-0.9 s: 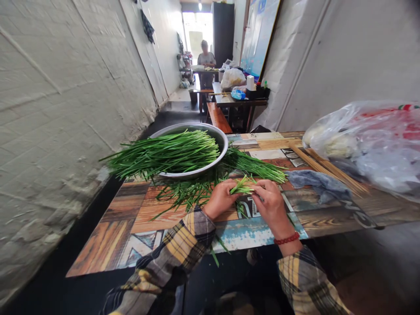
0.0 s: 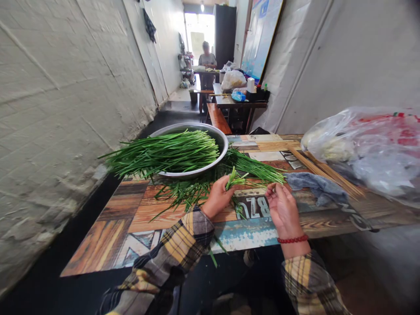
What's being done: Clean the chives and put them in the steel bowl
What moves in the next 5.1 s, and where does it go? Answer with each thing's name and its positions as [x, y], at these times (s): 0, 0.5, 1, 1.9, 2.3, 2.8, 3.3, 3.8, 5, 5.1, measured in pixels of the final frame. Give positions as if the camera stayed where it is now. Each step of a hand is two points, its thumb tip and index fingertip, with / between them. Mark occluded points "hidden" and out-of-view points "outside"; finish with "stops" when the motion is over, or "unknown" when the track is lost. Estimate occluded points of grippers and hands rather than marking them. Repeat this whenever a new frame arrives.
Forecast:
left hand: [236, 185]/[238, 187] [246, 195]/[248, 194] [244, 194]/[246, 194] [236, 188]/[238, 190] [234, 188]/[239, 187] [243, 193]/[246, 194] [239, 192]/[238, 195] [240, 192]/[242, 194] stops
right hand: [276, 183]/[274, 187] [263, 186]/[257, 191] [256, 193]/[254, 189] [273, 187]/[273, 187] [258, 192]/[255, 192] [250, 192]/[250, 185] [259, 191]/[256, 185] [250, 193]/[247, 192] [263, 190]/[261, 183] [260, 189]/[257, 185]

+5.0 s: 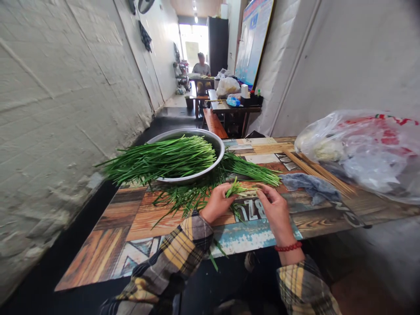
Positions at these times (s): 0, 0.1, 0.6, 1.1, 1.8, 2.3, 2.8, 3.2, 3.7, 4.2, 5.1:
handful of green chives: [230, 192] [230, 193] [233, 196] [233, 201] [231, 198] [238, 194] [277, 150] [295, 142] [281, 149] [272, 155] [271, 155]
left hand: [237, 195]/[239, 195] [238, 196]/[241, 195] [234, 196]/[238, 199] [233, 205]/[242, 197] [236, 199]/[238, 197] [236, 194]/[237, 193] [214, 184]/[219, 185] [216, 179]/[219, 171] [224, 179]/[229, 180] [245, 174]/[246, 174] [209, 183]/[214, 181]
right hand: [259, 192]/[257, 185] [257, 191]/[253, 188] [260, 192]/[254, 179] [233, 209]/[237, 180] [226, 205]/[237, 182] unknown

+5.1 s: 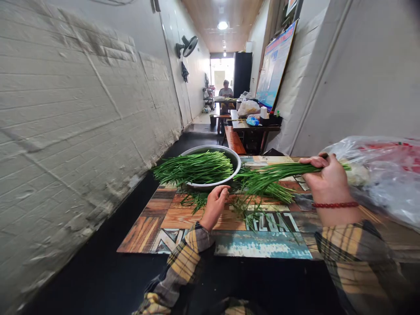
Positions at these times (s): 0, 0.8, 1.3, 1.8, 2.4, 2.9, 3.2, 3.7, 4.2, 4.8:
handful of green chives: [281, 171] [277, 174] [280, 174] [281, 174] [290, 171] [282, 176] [287, 174] [282, 168] [279, 168] [278, 171]
left hand: [227, 189]/[231, 189] [231, 181]/[234, 181] [226, 184]/[227, 195] [243, 190]/[238, 170] [224, 190]/[225, 199] [241, 187]/[241, 176] [230, 185]/[232, 195] [221, 189]/[223, 188] [232, 204]/[234, 207] [234, 182]/[259, 195]
right hand: [329, 154]/[329, 157] [318, 156]/[319, 158] [323, 154]/[324, 157] [323, 155]/[324, 158] [341, 152]/[343, 158] [327, 155]/[329, 157] [329, 153]/[331, 160] [332, 151]/[327, 155] [327, 151]/[326, 155] [326, 153]/[330, 158]

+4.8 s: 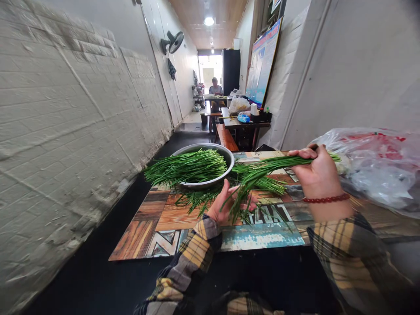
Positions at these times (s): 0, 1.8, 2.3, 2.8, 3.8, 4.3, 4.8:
handful of green chives: [270, 164] [257, 167] [276, 170] [265, 198] [192, 161] hidden hidden
left hand: [228, 178]/[253, 190] [256, 190]/[255, 187] [225, 193]/[220, 184] [277, 215]/[275, 194] [198, 163]/[197, 153] [219, 185]/[220, 175] unknown
right hand: [314, 145]/[317, 149] [295, 153]/[299, 156] [322, 150]/[320, 156] unknown

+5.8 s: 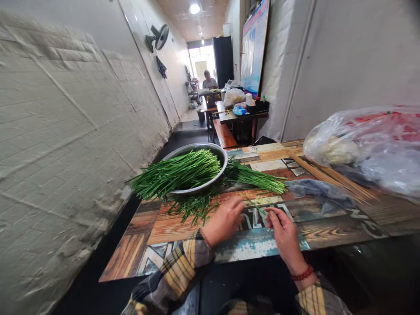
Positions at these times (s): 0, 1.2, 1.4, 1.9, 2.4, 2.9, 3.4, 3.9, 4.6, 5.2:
left hand: [241, 218]/[246, 207] [267, 264]/[268, 230] [275, 297]/[274, 249] [228, 216]/[229, 202] [256, 200]/[259, 200] [242, 191]/[245, 194] [245, 193]/[247, 196] [245, 192]/[246, 195] [241, 191]/[244, 194] [234, 189]/[239, 189]
right hand: [271, 213]/[265, 210] [280, 214]/[273, 212] [281, 216]/[274, 214] [265, 213]/[259, 214] [305, 211]/[302, 206] [267, 189]/[267, 173] [273, 182]/[269, 173] [279, 172]/[275, 169] [261, 185]/[260, 185] [263, 191]/[260, 192]

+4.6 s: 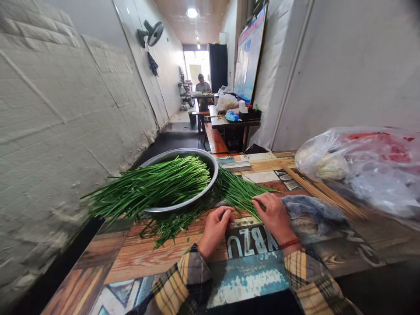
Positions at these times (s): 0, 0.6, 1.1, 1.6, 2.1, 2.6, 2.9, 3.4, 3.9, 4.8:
single chive stalk: hidden hidden [240, 221] [236, 215] [238, 221] [238, 218] [231, 213] [228, 208] stops
left hand: [232, 210]/[235, 212] [224, 207]/[229, 206] [240, 223]/[240, 230] [237, 217]/[236, 228] [237, 219]/[236, 223] [237, 220]/[235, 226] [229, 215]/[229, 219] [228, 210]/[227, 216] stops
right hand: [254, 201]/[253, 200] [257, 210]/[253, 210] [245, 220]/[244, 221] [249, 216]/[246, 214] [243, 220]/[243, 219] [262, 205]/[257, 206] [236, 209]/[235, 210] [236, 207]/[234, 208] [233, 203]/[232, 205] [235, 201]/[238, 208]

